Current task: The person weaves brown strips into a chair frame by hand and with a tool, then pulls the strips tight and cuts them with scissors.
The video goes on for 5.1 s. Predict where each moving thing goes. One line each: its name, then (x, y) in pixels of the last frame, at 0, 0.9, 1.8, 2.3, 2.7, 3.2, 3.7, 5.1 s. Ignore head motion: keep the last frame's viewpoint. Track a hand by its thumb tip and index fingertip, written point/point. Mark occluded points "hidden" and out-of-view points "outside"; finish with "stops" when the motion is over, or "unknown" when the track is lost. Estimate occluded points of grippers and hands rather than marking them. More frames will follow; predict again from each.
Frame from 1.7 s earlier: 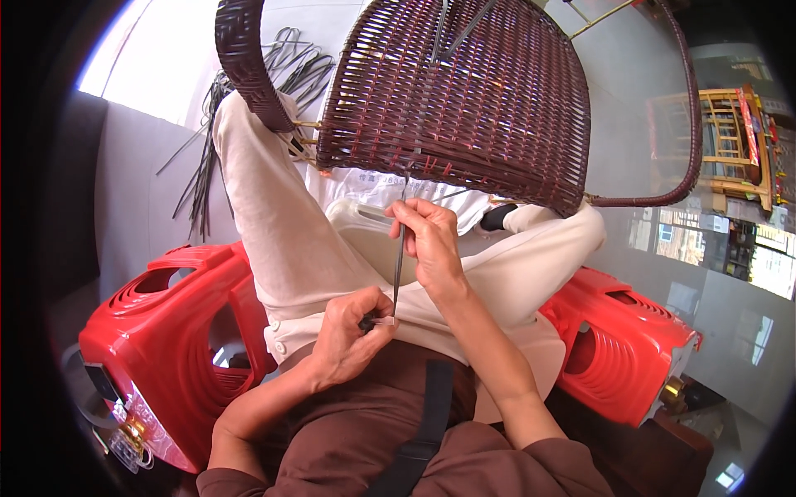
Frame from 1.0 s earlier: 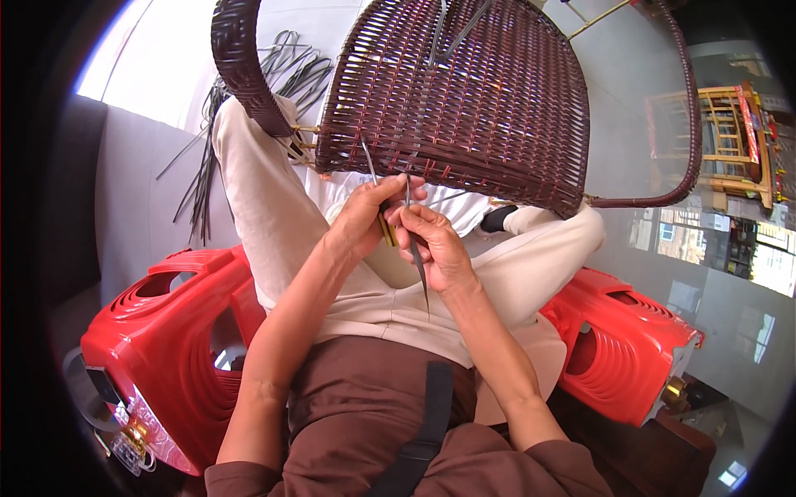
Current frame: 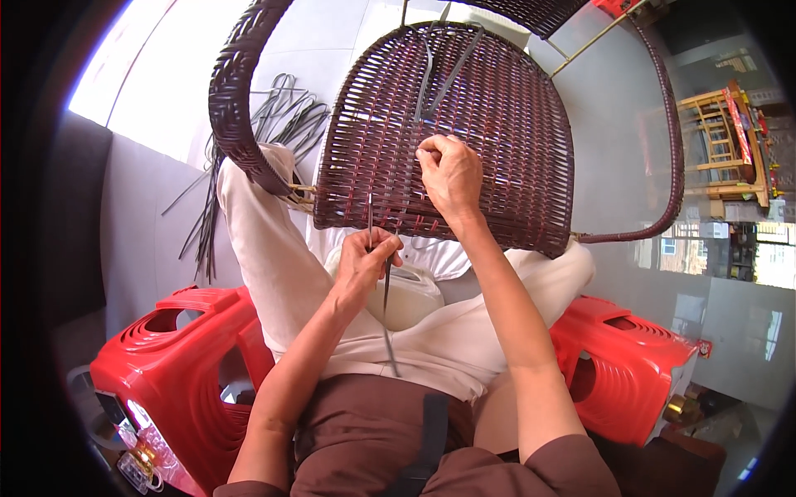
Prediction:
metal weaving tool with yellow-black handle: (371, 230) (375, 238) (373, 221) (383, 209) (369, 205) (370, 242) stops
long brown weaving strip: (387, 280) (372, 299) (424, 298) (425, 305) (419, 300) (418, 298) (422, 294) (420, 300)
left hand: (397, 237)/(399, 248) (392, 249)/(389, 260) (378, 229)/(373, 228) (392, 216)/(384, 214) (386, 219)/(382, 216) (379, 238)/(383, 228) (361, 253)/(356, 258) (345, 258)/(350, 249)
right hand: (421, 152)/(426, 151) (427, 165)/(432, 158) (409, 232)/(399, 249) (407, 235)/(396, 250) (399, 242)/(386, 254) stops

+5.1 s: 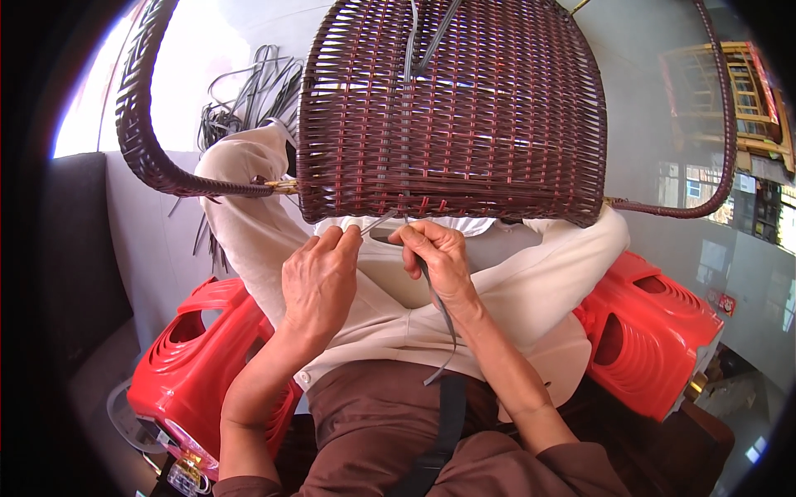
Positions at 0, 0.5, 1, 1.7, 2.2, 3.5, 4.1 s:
metal weaving tool with yellow-black handle: (368, 229) (370, 230) (372, 229) (354, 225) (370, 214) (368, 206) (346, 243)
left hand: (346, 253)/(350, 242) (346, 252)/(348, 247) (355, 248)/(354, 245) (343, 239)/(338, 241) (353, 232)/(350, 233) (349, 218)/(344, 222) (363, 254)/(354, 243)
right hand: (405, 228)/(393, 243) (406, 227)/(394, 243) (405, 225)/(394, 241) (404, 228)/(392, 243) (404, 227)/(391, 243) (384, 235)/(377, 248) (402, 248)/(392, 258)

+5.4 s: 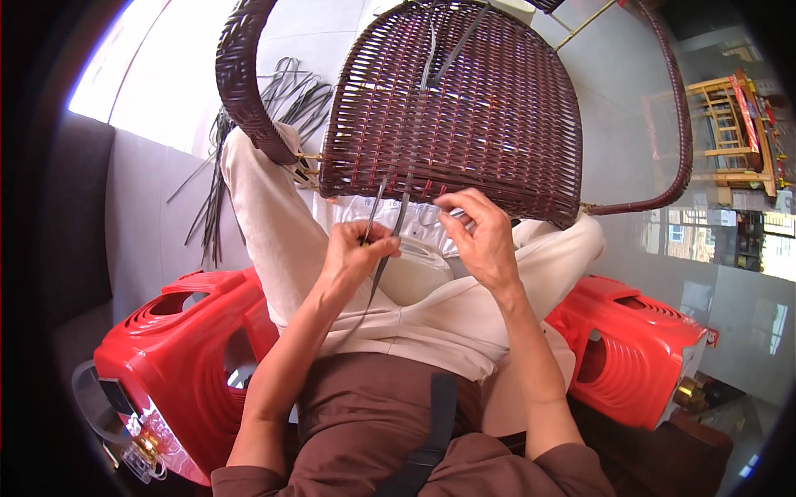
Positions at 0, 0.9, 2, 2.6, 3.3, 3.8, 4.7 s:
metal weaving tool with yellow-black handle: (371, 221) (406, 341) (384, 216) (404, 224) (406, 215) (392, 213) (405, 217)
long brown weaving strip: (381, 267) (426, 261) (435, 205) (433, 210) stops
left hand: (397, 239)/(394, 243) (405, 352)/(403, 344) (401, 208)/(409, 201) (402, 232)/(407, 241) (407, 227)/(407, 227) (397, 223)/(400, 225) (405, 228)/(404, 227)
right hand: (440, 220)/(438, 209) (436, 349)/(429, 335) (430, 188)/(434, 182) (421, 176)/(427, 175) stops

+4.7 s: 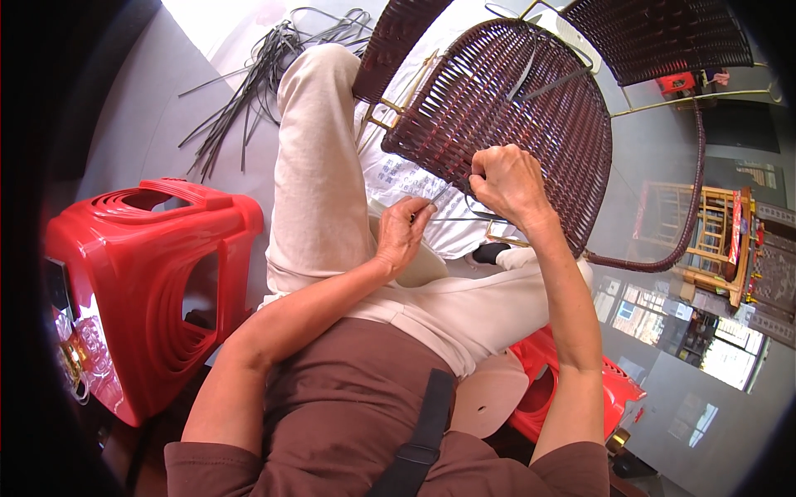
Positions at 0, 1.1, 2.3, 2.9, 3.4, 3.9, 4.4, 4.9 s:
metal weaving tool with yellow-black handle: (434, 201) (439, 196) (440, 198) (435, 200) (423, 191) (415, 198) (394, 231) (361, 322)
long brown weaving strip: (473, 206) (472, 208) (470, 209) (470, 212) (468, 211) (464, 187) (440, 212) (413, 252)
left hand: (431, 212)/(428, 210) (434, 205)/(435, 208) (438, 207)/(439, 210) (432, 211)/(433, 213) (445, 198)/(441, 193) (431, 212)/(425, 216) (408, 261)/(399, 268) (362, 349)/(348, 338)
right hand: (479, 174)/(480, 170) (481, 175)/(484, 174) (476, 175)/(479, 175) (474, 173)/(478, 172) (471, 171)/(470, 172) (489, 145)/(493, 143) (442, 225)/(430, 229) (435, 210)/(425, 210)

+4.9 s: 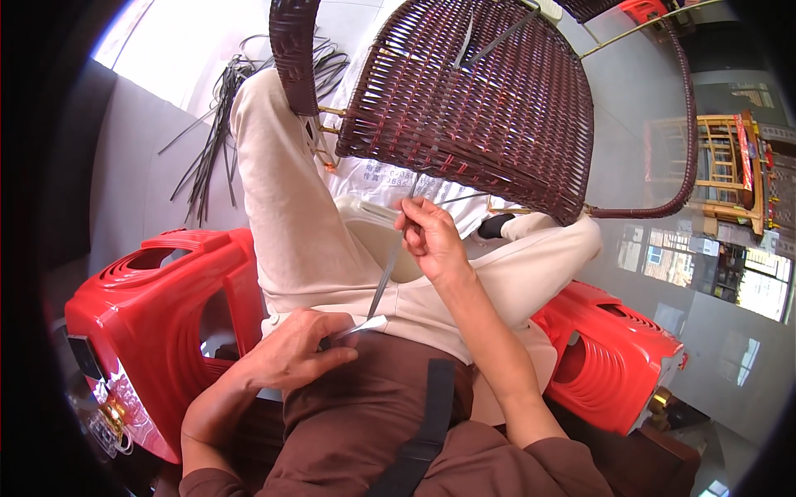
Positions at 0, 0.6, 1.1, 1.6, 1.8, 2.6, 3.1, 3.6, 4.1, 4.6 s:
metal weaving tool with yellow-black handle: (348, 332) (342, 200) (388, 187) (369, 200) (372, 206) (373, 268) (389, 182) (378, 257) (361, 301) (338, 277)
long brown weaving strip: (396, 248) (406, 267) (407, 265) (371, 258) (369, 265) (415, 247) (398, 273) (403, 254) (450, 263) (431, 304)
left hand: (353, 357)/(339, 349) (381, 213)/(382, 219) (419, 177)/(422, 185) (398, 214)/(391, 222) (399, 223)/(392, 230) (382, 265)/(378, 259) (421, 194)/(422, 200) (389, 273)/(383, 275) (357, 311)/(355, 307) (338, 292)/(338, 286)
right hand: (408, 201)/(398, 204) (408, 220)/(400, 227) (409, 225)/(401, 231) (396, 246)/(388, 247) (435, 202)/(433, 192) (414, 195)/(404, 210) (416, 234)/(400, 234) (411, 233)/(401, 220) (462, 272)/(465, 267) (466, 303)/(469, 298)

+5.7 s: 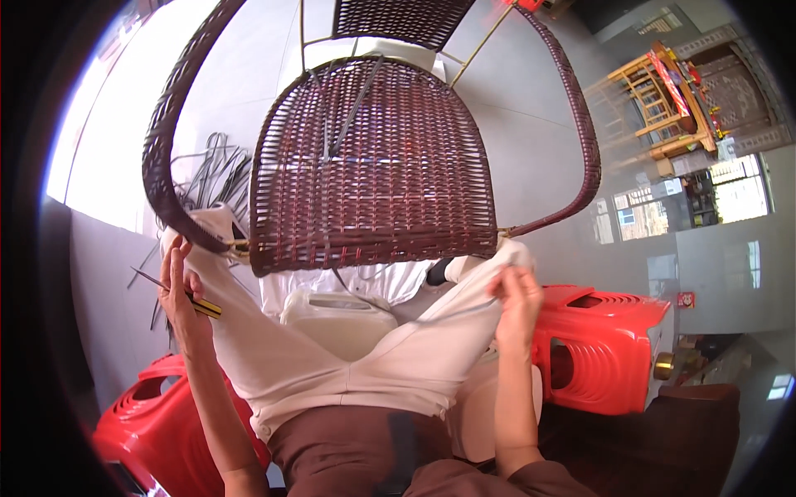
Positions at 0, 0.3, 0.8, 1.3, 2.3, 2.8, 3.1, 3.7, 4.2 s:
brown woven armchair: (371, 155) (371, 155) (373, 149) (368, 138) (382, 89) (385, 110) (397, 93) (388, 101) (385, 103)
metal weaving tool with yellow-black handle: (182, 294) (209, 290) (214, 284) (173, 228) hidden hidden hidden hidden hidden
left hand: (173, 255)/(180, 240) (188, 241)/(201, 225) (188, 247)/(215, 251) (158, 145)/(181, 180) (201, 107)/(207, 139) (192, 90)/(196, 133) (208, 68)/(210, 107) (194, 73)/(200, 106) (200, 72)/(199, 100)
right hand: (506, 275)/(499, 278) (546, 261)/(554, 252) (531, 213)/(534, 234) (564, 161)/(560, 180) (512, 189)/(509, 207) (534, 204)/(530, 225) (532, 185)/(529, 208) (531, 197)/(528, 219) (528, 194)/(527, 217)

